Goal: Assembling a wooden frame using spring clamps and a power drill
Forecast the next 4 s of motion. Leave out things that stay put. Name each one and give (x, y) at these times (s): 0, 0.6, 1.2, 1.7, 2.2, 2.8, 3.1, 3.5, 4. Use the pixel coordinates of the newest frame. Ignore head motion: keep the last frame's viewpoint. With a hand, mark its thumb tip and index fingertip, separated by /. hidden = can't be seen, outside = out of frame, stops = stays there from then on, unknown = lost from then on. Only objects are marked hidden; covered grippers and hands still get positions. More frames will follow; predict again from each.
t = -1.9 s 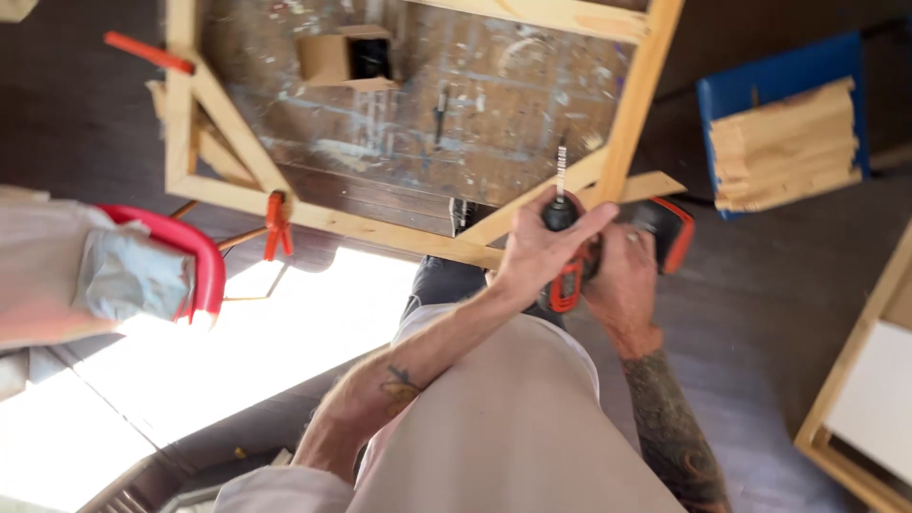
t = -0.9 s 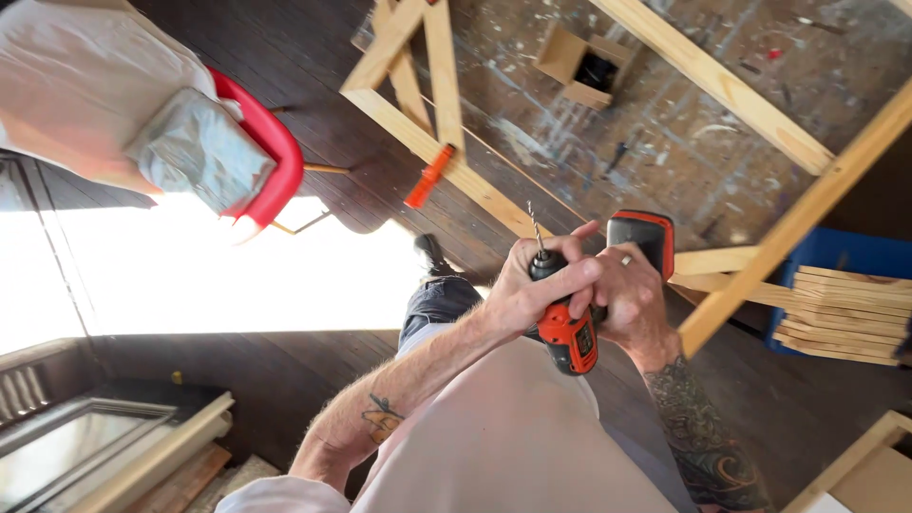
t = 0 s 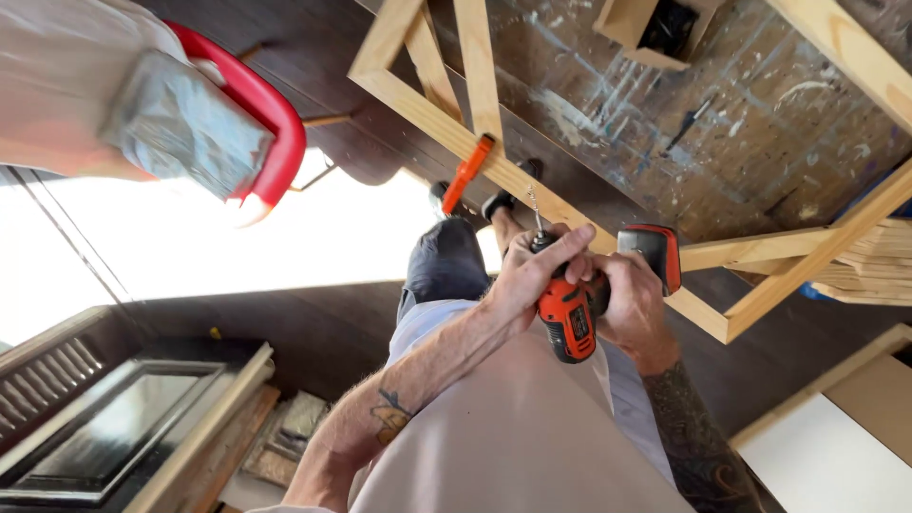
orange and black cordless drill: (573, 308) (610, 156) (576, 152) (574, 149) (607, 154) (595, 142) (595, 138) (595, 140) (581, 146)
left hand: (587, 227)/(577, 261) (452, 167)/(428, 162) (466, 150)/(457, 149) (473, 146)/(469, 147) (483, 147)/(468, 154) (486, 133)/(474, 150) (482, 136)/(472, 151) (484, 133)/(474, 146) (487, 129)/(479, 143)
right hand: (567, 294)/(590, 262) (594, 173)/(593, 184) (564, 168)/(559, 177) (560, 167)/(554, 172) (598, 168)/(580, 173) (589, 156)/(583, 167) (585, 151)/(584, 162) (586, 156)/(584, 166) (573, 163)/(565, 173)

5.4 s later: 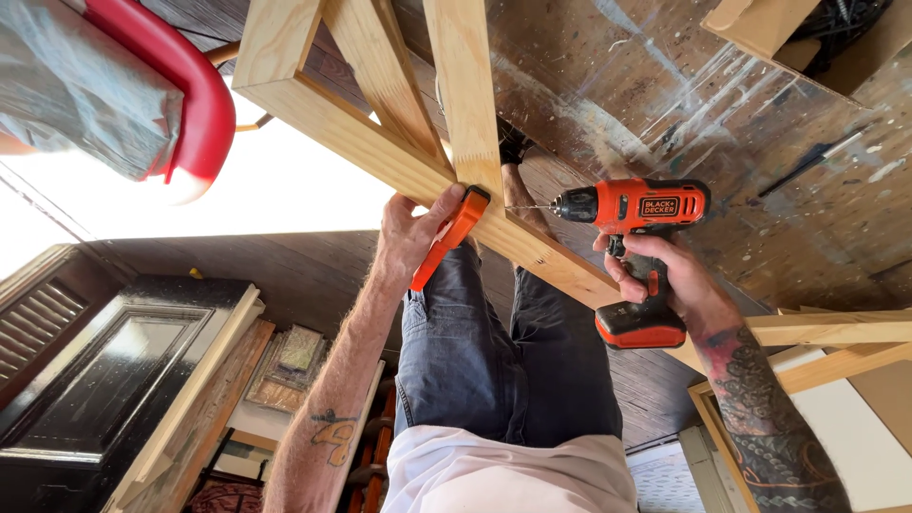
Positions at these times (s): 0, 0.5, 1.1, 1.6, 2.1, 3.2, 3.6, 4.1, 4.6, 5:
left hand: (466, 187)/(452, 190) (454, 196)/(443, 196) (466, 187)/(455, 190) (454, 199)/(444, 207) (444, 204)/(437, 212) (451, 196)/(454, 222) (455, 198)/(450, 218) (443, 203)/(440, 216) (443, 210)/(440, 215) (443, 211)/(440, 217)

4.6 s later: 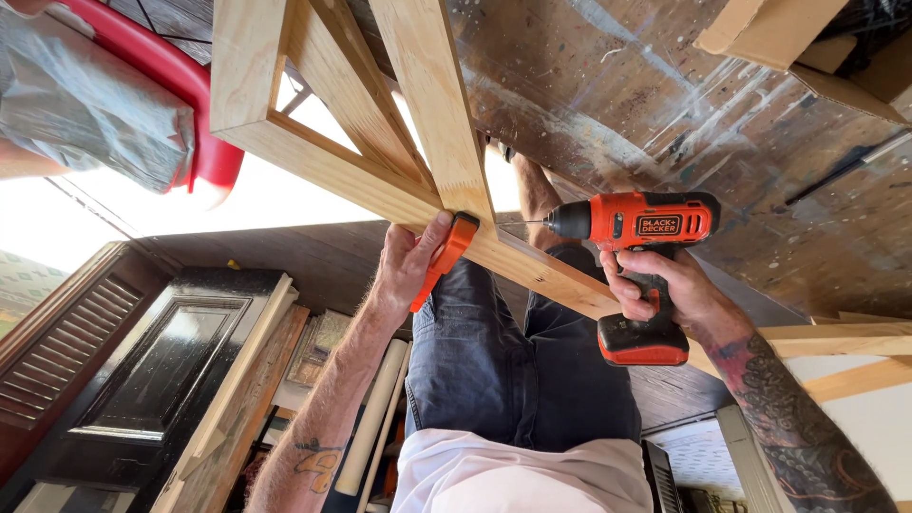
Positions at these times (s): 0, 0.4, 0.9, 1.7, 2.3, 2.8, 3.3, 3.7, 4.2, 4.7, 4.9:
orange and black cordless drill: (646, 229) (646, 229) (644, 228) (631, 231) (625, 229) (615, 232) (612, 234) stops
right hand: (620, 258)/(609, 272) (618, 255)/(610, 269) (618, 254)/(610, 269) (607, 259)/(602, 274) (596, 258)/(591, 275) (587, 257)/(581, 274) (581, 256)/(577, 274) stops

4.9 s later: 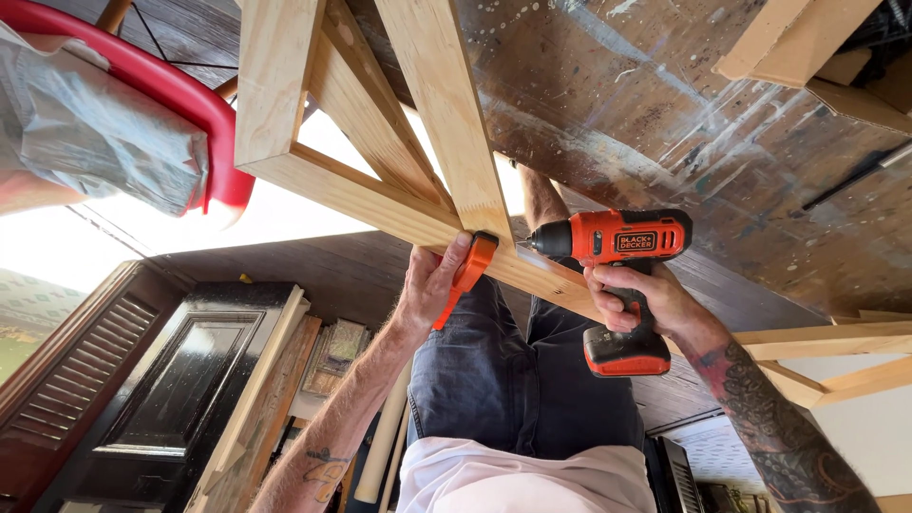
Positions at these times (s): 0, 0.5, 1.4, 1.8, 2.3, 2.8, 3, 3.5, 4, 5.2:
orange and black cordless drill: (624, 245) (621, 244) (618, 242) (620, 245) (625, 241) (622, 242) (618, 243) (609, 242) (622, 239) outside
left hand: (466, 245)/(462, 256) (465, 247)/(460, 256) (474, 240)/(468, 239) (242, 151)/(245, 148) (229, 146)/(308, 148) (223, 150)/(301, 149) (233, 149)/(292, 147) (232, 150)/(288, 136) (223, 149)/(282, 133) (625, 165)/(599, 55)
right hand: (595, 270)/(591, 287) (595, 270)/(591, 288) (592, 269)/(591, 290) (596, 269)/(595, 291) (590, 268)/(600, 295) (588, 271)/(592, 288) (586, 273)/(591, 290) (582, 273)/(585, 288) (597, 269)/(600, 285) (906, 230)/(765, 216)

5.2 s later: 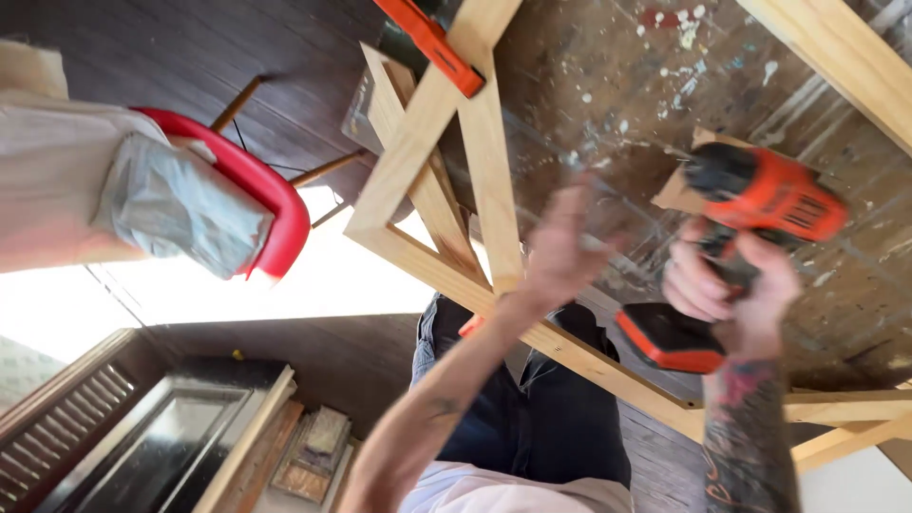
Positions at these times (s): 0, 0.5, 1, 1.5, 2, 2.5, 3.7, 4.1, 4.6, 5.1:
orange and black cordless drill: (762, 207) (696, 170) (596, 129) (582, 124) (579, 123) (574, 120) (571, 108) (593, 111) (639, 59) (621, 22)
small open cardboard box of screws: (695, 168) (784, 171) (778, 162) (778, 162) (778, 162) (778, 162) (778, 162) (778, 162) (778, 162) hidden
left hand: (618, 240)/(600, 177) (671, 237)/(669, 249) (481, 115)/(417, 68) (499, 86)/(436, 58) (494, 83)/(435, 45) (493, 80)/(435, 45) (492, 81)/(435, 46) (496, 85)/(436, 38) (491, 86)/(438, 41) (491, 82)/(436, 49)
right hand: (740, 244)/(687, 240) (671, 201)/(621, 193) (573, 154)/(537, 153) (559, 146)/(524, 142) (553, 146)/(520, 135) (547, 142)/(517, 138) (547, 127)/(527, 142) (566, 127)/(552, 145) (619, 90)/(594, 86) (610, 54)/(582, 53)

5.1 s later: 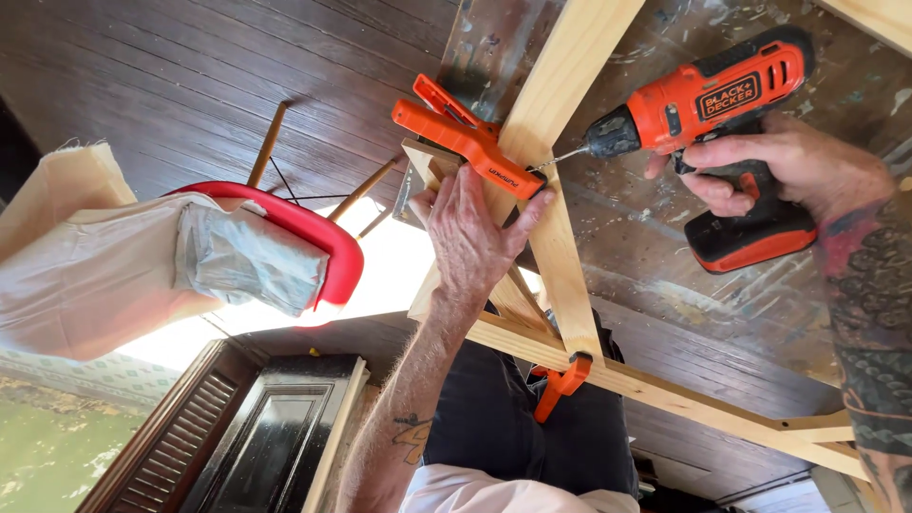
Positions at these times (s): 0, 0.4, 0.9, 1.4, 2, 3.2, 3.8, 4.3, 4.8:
orange and black cordless drill: (705, 114) (721, 93) (704, 78) (726, 75) (794, 109) (674, 95) (691, 101) (729, 93) (739, 82)
right hand: (693, 156)/(656, 146) (706, 142)/(666, 134) (699, 129)/(661, 151) (713, 128)/(672, 145) (756, 166)/(733, 152) (664, 146)/(645, 150) (681, 153)/(654, 153) (711, 145)/(681, 139) (716, 134)/(689, 134)

